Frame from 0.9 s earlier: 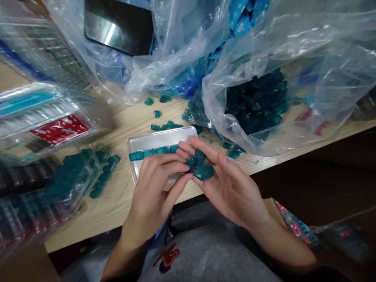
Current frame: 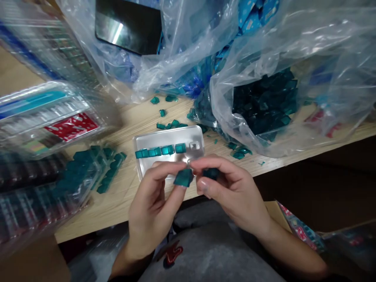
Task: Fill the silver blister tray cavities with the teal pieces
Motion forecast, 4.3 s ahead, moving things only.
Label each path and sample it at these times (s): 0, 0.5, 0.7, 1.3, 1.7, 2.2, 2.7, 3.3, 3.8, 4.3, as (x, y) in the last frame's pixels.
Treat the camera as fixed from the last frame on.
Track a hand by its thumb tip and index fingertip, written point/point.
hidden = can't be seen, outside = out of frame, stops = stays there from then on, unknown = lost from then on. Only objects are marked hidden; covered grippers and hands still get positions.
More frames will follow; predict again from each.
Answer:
clear blister tray: (170, 153) (170, 153) (170, 153) (170, 153) (170, 153) (170, 153) (172, 156) (172, 156) (172, 151) (139, 159)
handful of teal pieces: (210, 173) (221, 170) (211, 156) (214, 173) (227, 197) (219, 201) hidden hidden hidden (189, 204)
teal piece: (180, 148) (180, 148) (180, 148) (180, 148) (180, 148) (180, 148) (167, 162) (163, 163) (163, 155) hidden
teal piece: (183, 178) (203, 170) (195, 148) (192, 146) (192, 146) (192, 146) (187, 143) (184, 145) (186, 136) hidden
left hand: (180, 180)/(187, 164) (178, 184)/(185, 167) (158, 176)/(165, 166) (172, 182)/(177, 177) (166, 177)/(170, 186) (168, 183)/(169, 183) (172, 196)/(174, 193) (170, 190)/(171, 193) (175, 189)/(177, 191) unknown
right hand: (194, 179)/(193, 167) (199, 172)/(194, 161) (198, 153)/(190, 145) (208, 175)/(199, 155) (220, 193)/(209, 178) (201, 199)/(198, 203) (171, 196)/(170, 185) (169, 197)/(167, 186) (178, 186)/(178, 193) (180, 201)/(174, 192)

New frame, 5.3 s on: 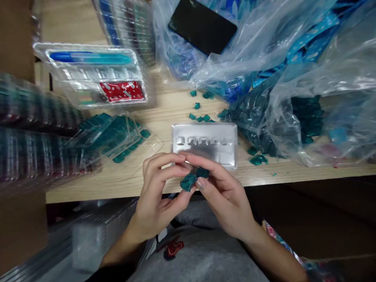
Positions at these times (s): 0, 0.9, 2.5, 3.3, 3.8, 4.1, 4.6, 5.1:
handful of teal pieces: (201, 173) (217, 153) hidden hidden hidden hidden hidden hidden
teal piece: (188, 183) (179, 142) (185, 142) (195, 127) (186, 135) (181, 140) stops
handful of teal pieces: hidden hidden hidden hidden (351, 135) outside (239, 161) (246, 157)
left hand: (187, 182)/(188, 172) (179, 145)/(184, 134) (181, 147)/(191, 140) (192, 127)/(198, 126) (191, 129)/(203, 125) (248, 146)/(253, 129) (228, 151)/(227, 139) (189, 142)/(193, 135)
right hand: (195, 179)/(189, 155) (217, 158)/(218, 145) unknown

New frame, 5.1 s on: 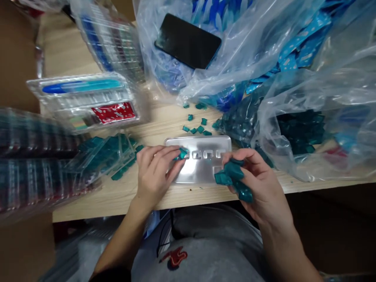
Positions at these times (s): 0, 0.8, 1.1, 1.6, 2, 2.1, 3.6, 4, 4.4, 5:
handful of teal pieces: (234, 179) (219, 177) (215, 180) (237, 174) (228, 177) (228, 179) (244, 202) (236, 196) (252, 207) (268, 197)
teal piece: hidden hidden (205, 178) (195, 156) hidden hidden hidden hidden (195, 155) (195, 155)
teal piece: hidden hidden hidden hidden (217, 171) (215, 173) (211, 155) (208, 155) stops
teal piece: hidden hidden hidden hidden hidden hidden (232, 169) (222, 170) (216, 171) (221, 155)
left hand: (181, 159)/(183, 153) (183, 159)/(182, 161) (197, 183)/(201, 170) (197, 160)/(200, 152) (209, 173)/(216, 156) (214, 179)/(224, 165) (221, 172)/(238, 163) (225, 179)/(224, 168) (216, 176)/(217, 168) (223, 159)/(222, 153)
right hand: (228, 164)/(237, 159) (215, 164)/(222, 160) (212, 167)/(218, 164) (233, 161)/(242, 158) (223, 166)/(229, 161) (220, 170)/(227, 165) (231, 175)/(222, 156) (222, 176)/(220, 162) (226, 180)/(229, 182) (253, 164)/(244, 167)

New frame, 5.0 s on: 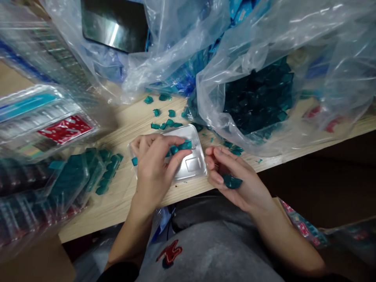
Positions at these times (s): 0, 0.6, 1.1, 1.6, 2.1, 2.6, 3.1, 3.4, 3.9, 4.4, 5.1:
clear blister tray: (170, 154) (170, 154) (170, 154) (170, 154) (170, 154) (165, 158) (164, 161) (113, 144) (48, 177) (144, 163) (148, 157)
teal piece: (135, 161) (135, 161) (135, 161) (135, 161) (135, 161) (127, 160) (117, 162) hidden hidden hidden hidden
handful of teal pieces: (232, 182) (213, 176) hidden hidden hidden hidden hidden (214, 188) (149, 240) (147, 275) hidden
teal piece: (150, 155) (150, 155) (150, 155) (150, 155) (150, 155) (141, 156) (134, 159) hidden hidden hidden hidden
teal piece: (165, 151) (165, 151) (165, 151) (165, 151) (165, 151) (157, 150) (154, 153) (146, 158) (129, 169) (103, 185) (85, 184)
teal piece: (174, 150) (174, 150) (174, 150) (174, 150) (174, 150) (166, 149) (163, 153) (151, 158) (122, 169) (68, 189) (54, 187)
teal piece: (186, 146) (191, 145) (189, 145) (185, 145) (184, 146) (181, 143) (177, 148) (165, 150) (135, 154) hidden hidden
left hand: (189, 149)/(186, 143) (191, 152)/(196, 134) (161, 180)/(165, 176) (160, 184)/(167, 181) (160, 184)/(165, 185) (147, 188)/(152, 193) (140, 191)/(145, 188) (21, 206)/(25, 211) outside (65, 268)/(81, 280) (98, 271)/(121, 253)
right hand: (214, 148)/(208, 154) (198, 152)/(190, 140) (194, 150)/(187, 142) (188, 150)/(180, 148) (193, 152)/(178, 144) (193, 179)/(191, 149) (188, 167)/(181, 160) (204, 153)/(202, 131) (122, 201)/(128, 187) outside/(97, 262) unknown

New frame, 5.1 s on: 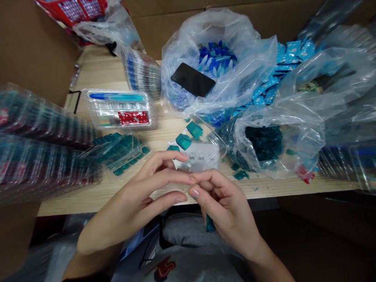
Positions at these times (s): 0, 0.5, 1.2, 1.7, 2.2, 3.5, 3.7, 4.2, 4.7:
clear blister tray: (194, 151) (193, 151) (115, 150) stops
handful of teal pieces: (210, 223) (202, 222) hidden hidden hidden hidden hidden hidden hidden
teal piece: (194, 130) (204, 134) hidden hidden hidden hidden hidden hidden hidden
teal piece: hidden hidden (188, 181) (189, 185) (169, 185) (173, 155) stops
handful of teal pieces: hidden hidden hidden hidden hidden (252, 142) (259, 145) (283, 171) (240, 175)
left hand: (183, 188)/(194, 184) (173, 184)/(181, 185) (115, 170)/(109, 151) (182, 189)/(185, 180) (164, 176)/(172, 181) (167, 163)/(171, 151) (163, 161)/(166, 150) (197, 166)/(205, 160) (218, 173)/(218, 167)
right hand: (188, 187)/(187, 185) (183, 189)/(182, 182) (195, 149)/(180, 155) (211, 166)/(189, 150) (188, 193)/(180, 192) (252, 141)/(257, 138) (256, 138)/(261, 139) (288, 158)/(272, 155) (218, 175)/(222, 168)

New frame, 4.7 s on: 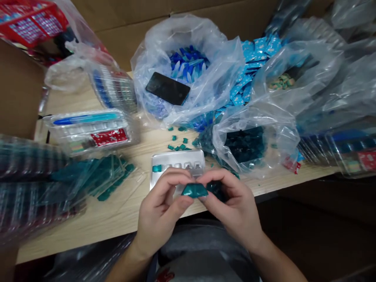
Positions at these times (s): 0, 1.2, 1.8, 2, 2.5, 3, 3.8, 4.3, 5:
handful of teal pieces: (215, 189) hidden (199, 200) (200, 192) (210, 186) (198, 184) hidden hidden (203, 190)
teal piece: (194, 190) (182, 190) (175, 197) (156, 169) (169, 163) (170, 165) (167, 166) (167, 166) hidden
teal piece: hidden hidden hidden hidden hidden (194, 176) (175, 185) (170, 188) (178, 165)
left hand: (189, 193)/(193, 184) (177, 195)/(182, 195) (168, 202)/(167, 205) (154, 178)/(156, 179) (166, 173)/(171, 168) (165, 175)/(173, 170) (172, 181)/(176, 181) (168, 195)/(170, 188) (171, 171)/(179, 169)
right hand: (194, 192)/(195, 184) (186, 197)/(183, 203) (185, 195)/(179, 199) (187, 188)/(182, 192) (195, 182)/(191, 180) (193, 180)/(193, 170) (178, 190)/(177, 188) (192, 181)/(187, 176) (200, 181)/(195, 169)

